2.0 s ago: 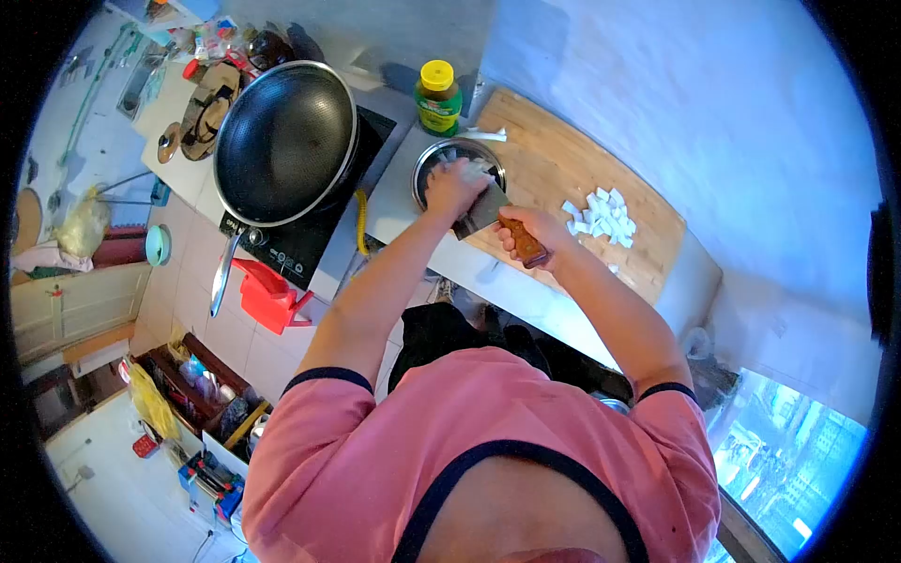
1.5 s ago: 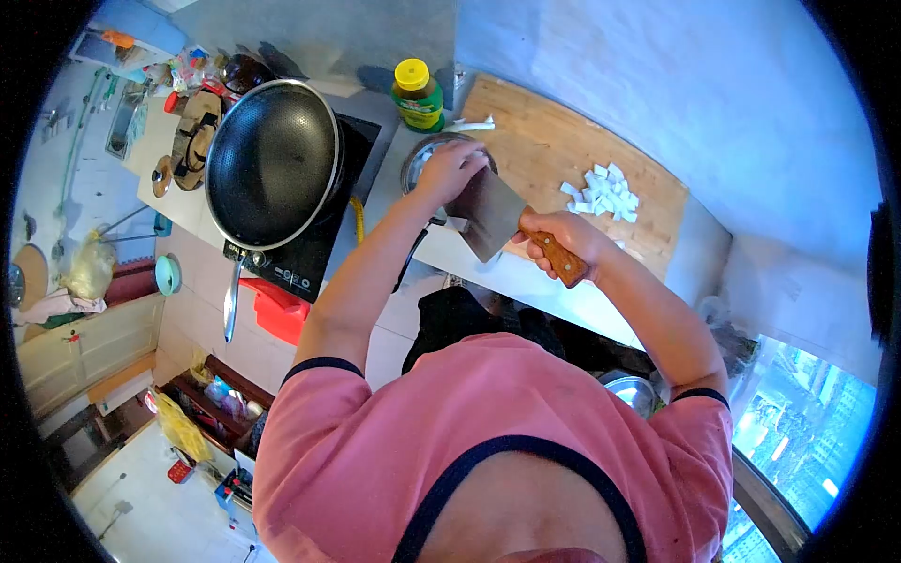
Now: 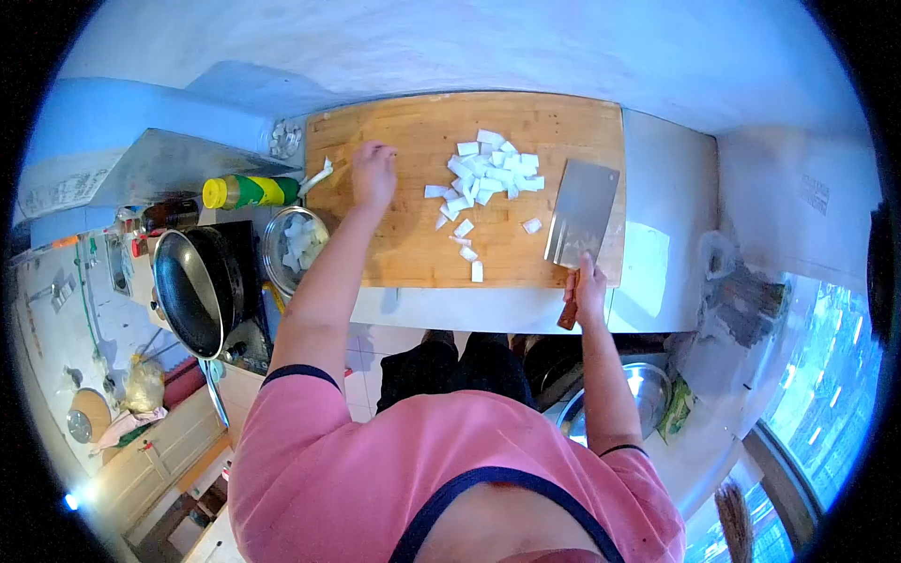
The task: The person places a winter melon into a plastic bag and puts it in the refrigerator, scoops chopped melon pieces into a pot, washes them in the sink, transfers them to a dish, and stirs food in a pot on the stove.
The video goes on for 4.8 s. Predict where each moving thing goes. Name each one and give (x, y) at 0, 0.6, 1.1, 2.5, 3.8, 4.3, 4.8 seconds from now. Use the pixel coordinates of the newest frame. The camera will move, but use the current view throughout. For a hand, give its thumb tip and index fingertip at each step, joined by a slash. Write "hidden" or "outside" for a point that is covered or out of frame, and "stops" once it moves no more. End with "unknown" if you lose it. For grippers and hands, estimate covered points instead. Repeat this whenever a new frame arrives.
cleaver with wooden handle: (580, 232) (539, 210) (503, 256) (256, 353) (451, 229) (293, 327) (387, 290)
chopped winter melon pieces: (489, 172) (497, 214) (488, 226) (295, 237) (301, 250) stops
small bunch of winter melon pieces: hidden hidden hidden (304, 248) (447, 203) (248, 294) hidden
left hand: (396, 157)/(397, 152) (485, 240)/(487, 190) (478, 244)/(457, 192) (303, 247)/(295, 235) (474, 211)/(461, 180) (294, 274)/(271, 254) (318, 219)/(318, 215)
right hand: (588, 254)/(574, 272) (562, 228)/(570, 249) (506, 283)/(500, 299) (283, 315)/(312, 337) (459, 261)/(452, 262) (336, 337)/(350, 337) (439, 311)/(433, 313)

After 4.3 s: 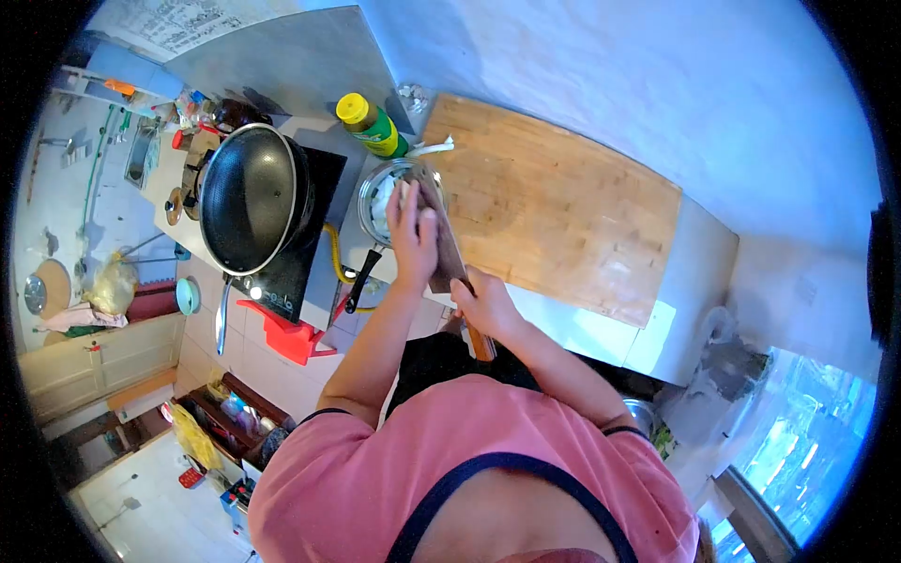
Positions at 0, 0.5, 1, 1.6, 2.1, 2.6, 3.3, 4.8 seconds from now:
cleaver with wooden handle: (448, 253) (538, 254) (598, 273) (602, 260) (623, 251) (613, 243) (588, 203) hidden
steel saucepan with black handle: (390, 204) (390, 204) (390, 204) (390, 204) (390, 204) (390, 204) (385, 215) (273, 378)
chopped winter melon pieces: (381, 204) (381, 204) (381, 204) (381, 204) (381, 204) (381, 204) (384, 217) (269, 376)
white scallion stalk: (434, 148) (434, 148) (434, 148) (434, 148) (434, 148) (434, 148) (450, 135) hidden
left hand: (434, 214)/(417, 187) (460, 179)/(459, 177) (484, 169)/(486, 167) (504, 186)/(503, 176) (480, 257)/(478, 259) (354, 269)/(353, 278) (375, 294)/(370, 296) (287, 491)/(285, 487)
right hand: (457, 284)/(463, 290) (547, 291)/(537, 293) (595, 309)/(586, 310) (600, 294)/(594, 297) (623, 277)/(615, 280) (620, 267)/(628, 274) (468, 146)/(467, 135) (277, 405)/(283, 404)

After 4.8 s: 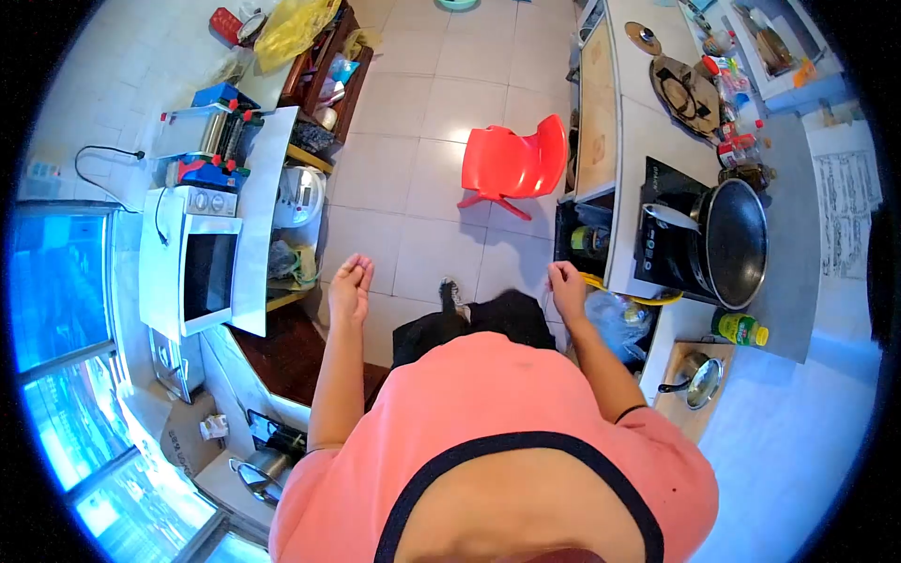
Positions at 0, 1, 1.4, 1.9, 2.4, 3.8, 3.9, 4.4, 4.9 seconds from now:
light blue cloth: hidden outside outside outside outside (664, 5) outside (643, 1) (643, 1)
left hand: (360, 266)/(359, 256) (327, 27)/(328, 29) outside outside outside outside outside outside outside
right hand: (553, 268)/(551, 274) (507, 34)/(507, 40) (519, 17)/(516, 20) (574, 14)/(570, 17) outside outside outside outside outside

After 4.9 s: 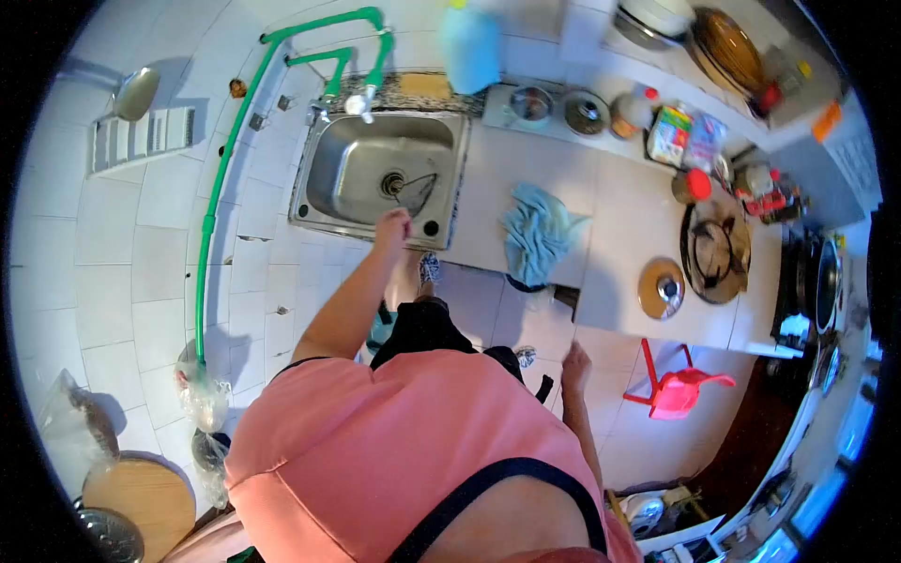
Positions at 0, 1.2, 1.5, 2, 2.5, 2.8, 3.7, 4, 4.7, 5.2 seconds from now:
gray dishrag: (417, 191) (417, 191) (417, 191) (390, 172) (369, 145) (390, 154) (367, 141) (374, 139) (384, 151) (318, 152)
left hand: (410, 211)/(411, 216) (374, 120)/(390, 122) (382, 146)/(397, 150) (386, 152)/(396, 159) (370, 135)/(381, 137) (388, 132)/(397, 132) (373, 130)/(389, 130) (371, 124)/(389, 124) (385, 133)/(390, 131) (313, 136)/(325, 144)
right hand: (575, 342)/(566, 360) (377, 131)/(385, 133) (403, 150)/(407, 147) (398, 158)/(408, 152) (372, 132)/(377, 133) (391, 133)/(401, 133) (368, 137)/(375, 132) (377, 138)/(386, 134) (353, 110)/(344, 96) (336, 108)/(356, 90)

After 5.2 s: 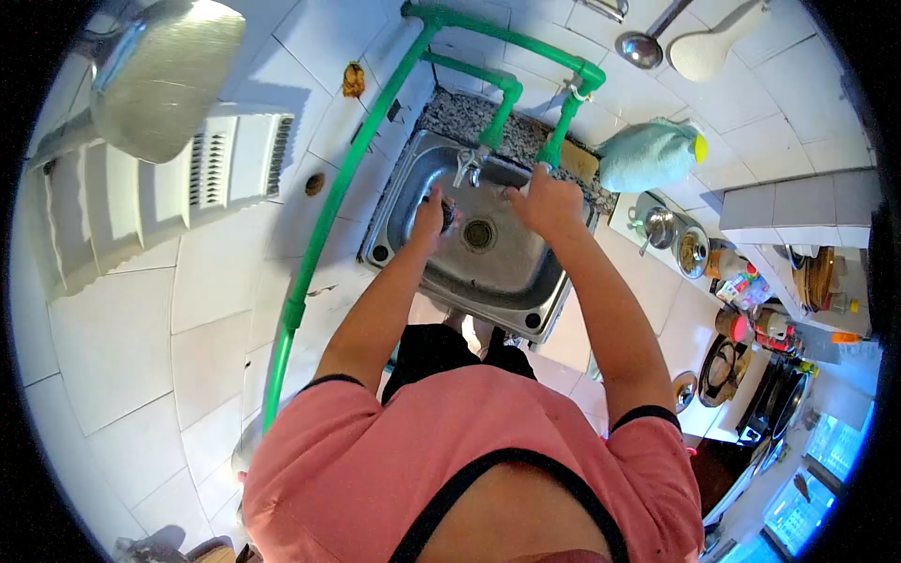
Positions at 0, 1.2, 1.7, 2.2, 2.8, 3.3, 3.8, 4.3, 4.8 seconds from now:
light blue cloth: (622, 336) (622, 336) (622, 336) (631, 353) (618, 346) stops
gray dishrag: (446, 215) (412, 126) stops
left hand: (439, 186)/(450, 201) (422, 200)/(434, 206) (598, 370)/(617, 347) (622, 399)/(630, 385) (689, 526)/(696, 523) (697, 518)/(701, 514) (751, 482)/(752, 476) (787, 434)/(784, 429) (793, 418)/(789, 423)
right hand: (516, 194)/(543, 177) (483, 195)/(486, 176) (576, 465)/(580, 460) (566, 535)/(569, 534) (616, 560)/(615, 558) (655, 557)/(656, 555) (700, 529)/(699, 527) (729, 495)/(727, 494) (790, 445)/(790, 442)

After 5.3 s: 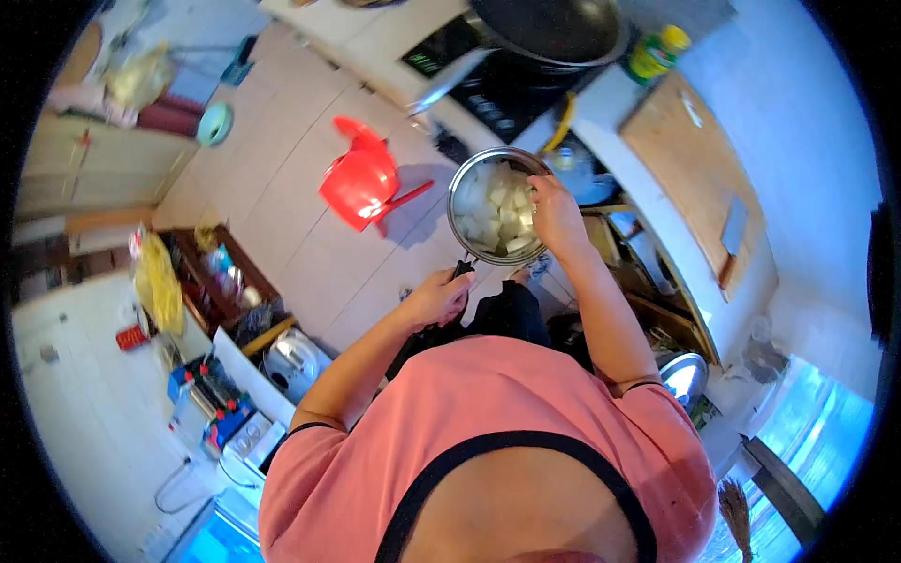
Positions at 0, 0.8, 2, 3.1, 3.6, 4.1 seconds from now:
steel saucepan with black handle: (503, 207) (197, 212) (156, 51) outside outside outside
chopped winter melon pieces: (497, 208) (200, 217) (157, 53) outside outside outside
left hand: (474, 274)/(461, 295) (191, 262)/(193, 279) (146, 75)/(143, 84) outside stops
right hand: (543, 199)/(532, 180) (196, 185)/(201, 186) (200, 24)/(203, 26) outside outside outside

